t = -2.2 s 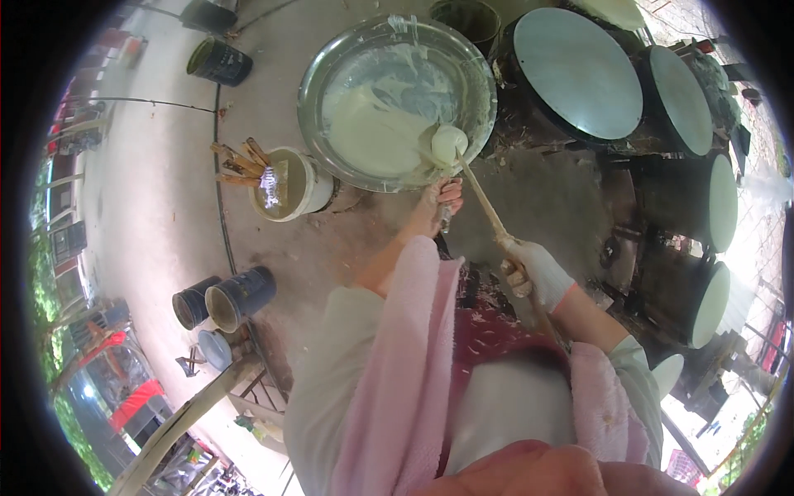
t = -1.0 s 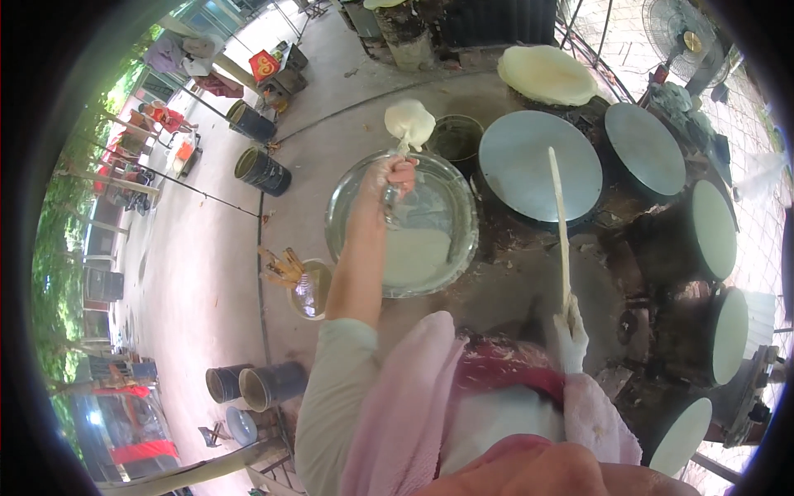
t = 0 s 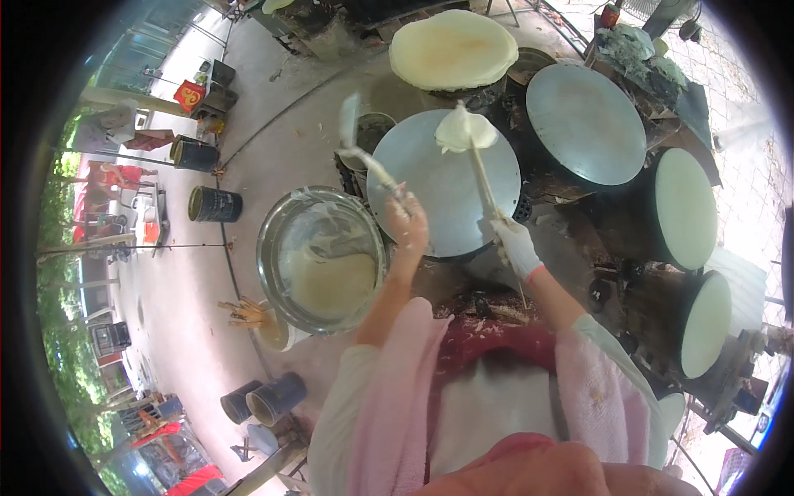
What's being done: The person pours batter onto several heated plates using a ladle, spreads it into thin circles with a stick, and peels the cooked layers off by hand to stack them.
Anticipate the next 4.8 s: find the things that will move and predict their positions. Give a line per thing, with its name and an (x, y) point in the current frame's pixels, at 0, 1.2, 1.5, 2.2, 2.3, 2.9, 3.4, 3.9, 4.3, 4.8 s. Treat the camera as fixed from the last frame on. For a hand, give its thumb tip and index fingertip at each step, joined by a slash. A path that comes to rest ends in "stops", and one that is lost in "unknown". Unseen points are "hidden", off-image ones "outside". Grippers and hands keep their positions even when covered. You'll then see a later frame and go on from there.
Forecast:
metal ladle: (372, 164) (354, 260) (353, 265) (361, 297) (372, 308) (375, 245) (444, 270) (329, 336) (342, 353) (376, 347)
flat wooden spreading stick: (488, 192) (465, 176) (464, 169) (466, 157) (462, 173) (453, 158) (509, 195) (446, 232) (464, 240) (508, 205)
left hand: (409, 196)/(403, 189) (380, 290)/(384, 291) (383, 281)/(386, 279) (397, 313)/(402, 319) (405, 323)/(408, 330) (397, 277)/(391, 280) (450, 307)/(447, 308) (359, 348)/(361, 347) (377, 365)/(381, 366) (413, 356)/(419, 355)
right hand: (497, 227)/(498, 222) (500, 198)/(495, 189) (505, 183)/(497, 179) (500, 155)/(489, 154) (498, 167)/(486, 165) (505, 150)/(489, 147) (542, 211)/(530, 205) (459, 261)/(463, 259) (487, 263)/(496, 258) (529, 223)/(537, 221)

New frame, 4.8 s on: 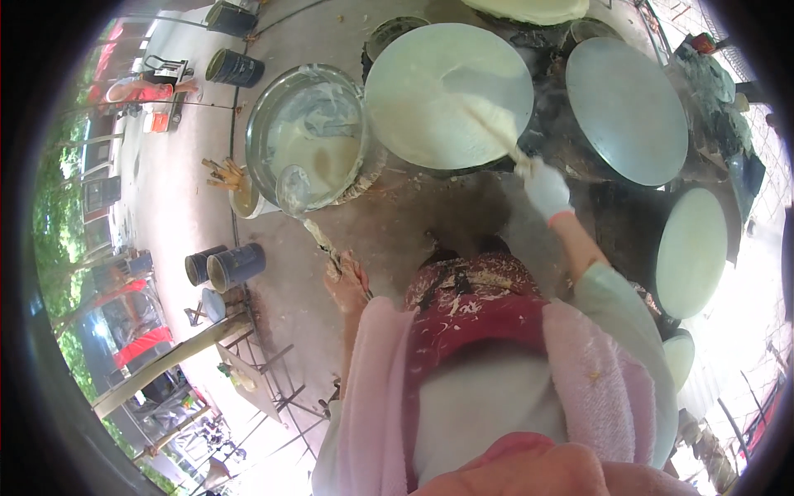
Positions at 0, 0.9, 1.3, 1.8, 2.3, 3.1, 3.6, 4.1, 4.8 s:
metal ladle: (314, 231) (322, 213) (348, 171) (422, 69) (402, 131) (647, 70) (600, 41) (553, 51) (532, 88)
flat wooden spreading stick: (506, 143) (535, 110) (528, 141) (501, 144) (451, 154) (682, 161) (667, 146) (640, 119) (643, 122)
left hand: (346, 252)/(354, 254) (352, 240)/(358, 242) (373, 205)/(379, 216) (428, 88)/(424, 101) (419, 141)/(420, 148) (642, 89)/(638, 99) (601, 83)/(593, 81) (544, 88)/(541, 92) (538, 132)/(537, 137)
right hand: (520, 168)/(531, 172) (532, 158)/(533, 154) (540, 161)/(534, 158) (517, 194)/(523, 185) (458, 196)/(463, 190) (662, 209)/(666, 205) (664, 185)/(661, 187) (652, 162)/(645, 161) (662, 156)/(655, 151)

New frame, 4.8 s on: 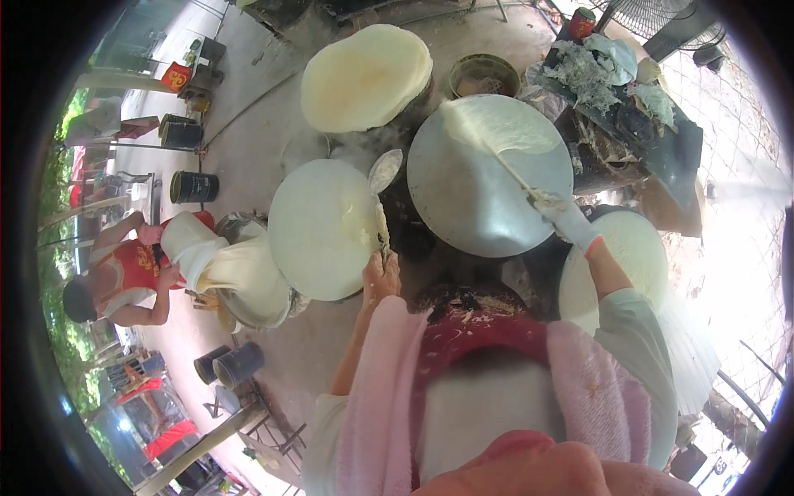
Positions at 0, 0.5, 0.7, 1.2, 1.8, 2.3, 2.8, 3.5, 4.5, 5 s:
metal ladle: (380, 213) (373, 233) (371, 219) (403, 195) (395, 221) (359, 239) (372, 259) (390, 273) (426, 191) (472, 201)
flat wooden spreading stick: (517, 179) (506, 194) (515, 162) (501, 182) (456, 219) (457, 235) (521, 241) (548, 134) (552, 217) (503, 243)
left hand: (392, 255)/(395, 257) (390, 274)/(391, 280) (383, 258)/(381, 263) (397, 236)/(390, 239) (394, 272)/(392, 268) (366, 284)/(368, 283) (390, 299)/(391, 301) (406, 312)/(408, 311) (436, 222)/(437, 231) (477, 217)/(475, 227)
right hand: (544, 209)/(541, 201) (549, 209)/(540, 202) (551, 188)/(540, 177) (542, 201)/(533, 193) (458, 248)/(453, 251) (471, 264)/(476, 268) (529, 271)/(534, 270) (559, 163)/(573, 151) (566, 254)/(557, 247) (505, 288)/(502, 282)

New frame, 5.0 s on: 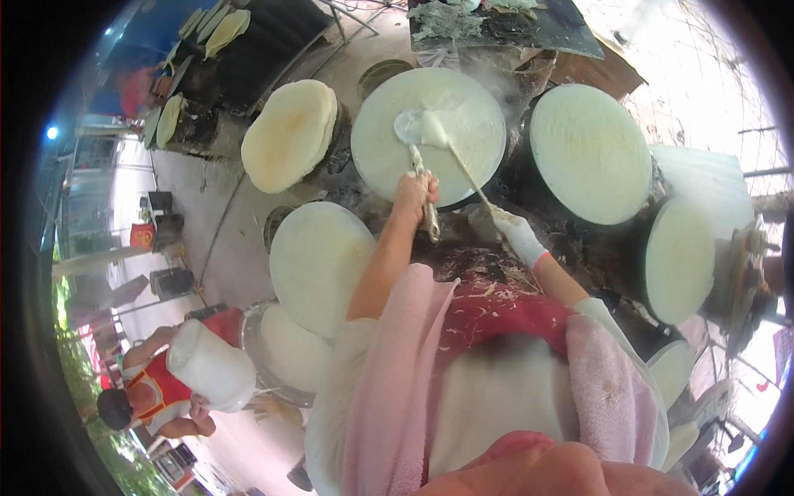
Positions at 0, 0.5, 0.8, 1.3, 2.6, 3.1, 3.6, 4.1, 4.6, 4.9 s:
metal ladle: (417, 159) (392, 174) (403, 158) (635, 225) (707, 299) (711, 334) (709, 306) (698, 299) (628, 368) (558, 393)
flat wooden spreading stick: (471, 181) (473, 170) (541, 208) (714, 267) (644, 444) (629, 432) (665, 440) outside (681, 424) (639, 417)
thin round pancake: (680, 260) (680, 260) (680, 260) (680, 260) (654, 386) (652, 378) (667, 387) (675, 469) (670, 459) (670, 451)
thin round pancake: (670, 372) (670, 372) (670, 372) (670, 372) hidden hidden (659, 382) (673, 469) hidden hidden
left hand: (430, 170)/(434, 178) (371, 196)/(362, 204) (381, 180)/(399, 187) (606, 237)/(622, 259) (699, 295)/(695, 310) (708, 328)/(702, 345) (702, 302)/(698, 314) (686, 302)/(682, 315) (609, 386)/(613, 390) (530, 416)/(533, 428)
right hand: (500, 216)/(495, 215) (496, 206)/(488, 203) (551, 260)/(552, 251) (703, 302)/(711, 298) (639, 436)/(639, 435) (623, 423)/(616, 424) (660, 430)/(660, 436) (696, 494)/(700, 493) (671, 445)/(676, 443) (679, 426)/(685, 426)

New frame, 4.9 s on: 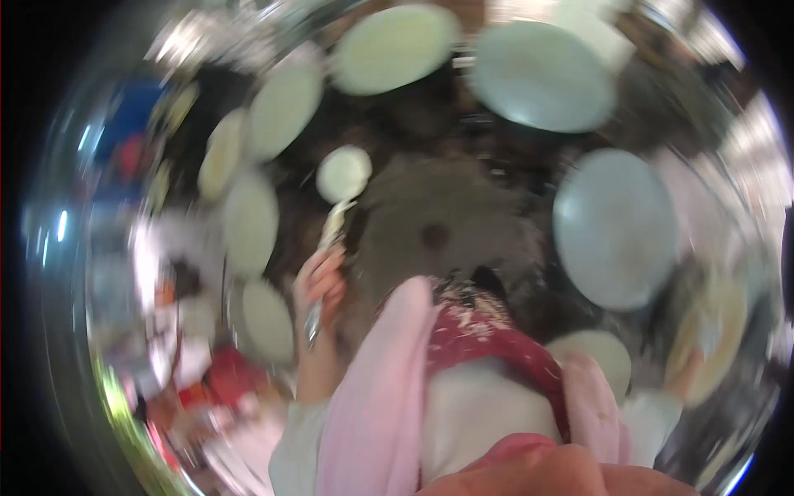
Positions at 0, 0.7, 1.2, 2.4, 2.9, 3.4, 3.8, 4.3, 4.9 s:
metal ladle: (334, 223) (265, 340) (283, 328) (203, 367) (311, 282) (543, 77) (559, 75) (489, 25) (438, 30)
flat wooden spreading stick: (616, 296) (333, 280) (313, 312) (332, 283) (460, 273) (588, 196) (582, 141) (560, 109) (586, 122)
left hand: (314, 254)/(318, 266) (275, 354)/(276, 354) (289, 338)/(293, 343) (213, 376)/(223, 374) (297, 290)/(308, 305) (537, 87)/(537, 107) (553, 94)/(548, 84) (474, 52)/(479, 54) (431, 58)/(431, 62)
right hand: (702, 299)/(712, 296) (364, 310)/(362, 287) (327, 337)/(330, 317) (359, 322)/(363, 303) (453, 331)/(470, 316) (562, 254)/(577, 248) (564, 170)/(576, 174) (543, 131)/(552, 132) (574, 145)/(582, 143)

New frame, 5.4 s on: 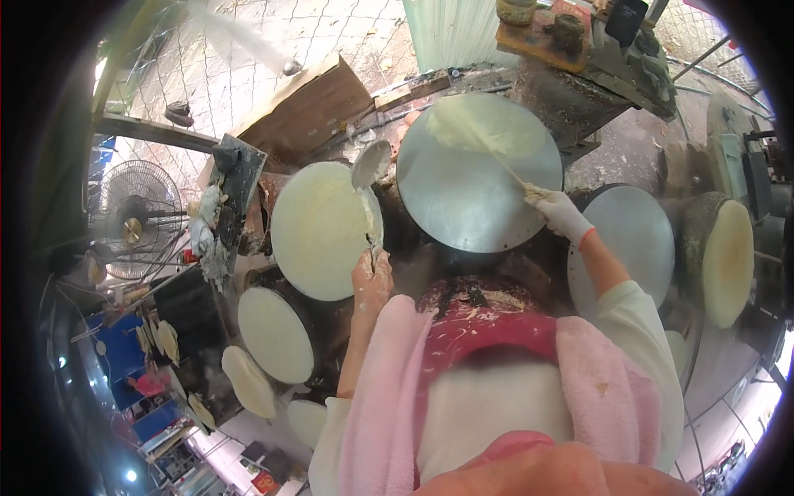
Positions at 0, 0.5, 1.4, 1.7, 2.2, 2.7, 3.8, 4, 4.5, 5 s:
metal ladle: (367, 211) (360, 225) (386, 204) (405, 241) (369, 215) (402, 231) (487, 188) (476, 189) (469, 190) (452, 194)
flat wooden spreading stick: (509, 171) (497, 177) (513, 152) (505, 208) (430, 218) (437, 231) (521, 192) (526, 211) (549, 175) (534, 224)
left hand: (380, 256)/(385, 257) (379, 265)/(382, 267) (392, 237)/(385, 244) (404, 272)/(398, 277) (371, 269)/(371, 264) (382, 279)/(382, 270) (464, 259)/(464, 251) (459, 258)/(457, 247) (466, 236)/(462, 232) (461, 219)/(461, 227)
right hand: (540, 200)/(538, 195) (544, 195)/(536, 185) (554, 178)/(545, 167) (552, 224)/(543, 214) (432, 243)/(432, 246) (444, 250)/(447, 250) (539, 242)/(540, 239) (543, 251)/(554, 232) (540, 230)/(554, 210) (549, 259)/(545, 250)

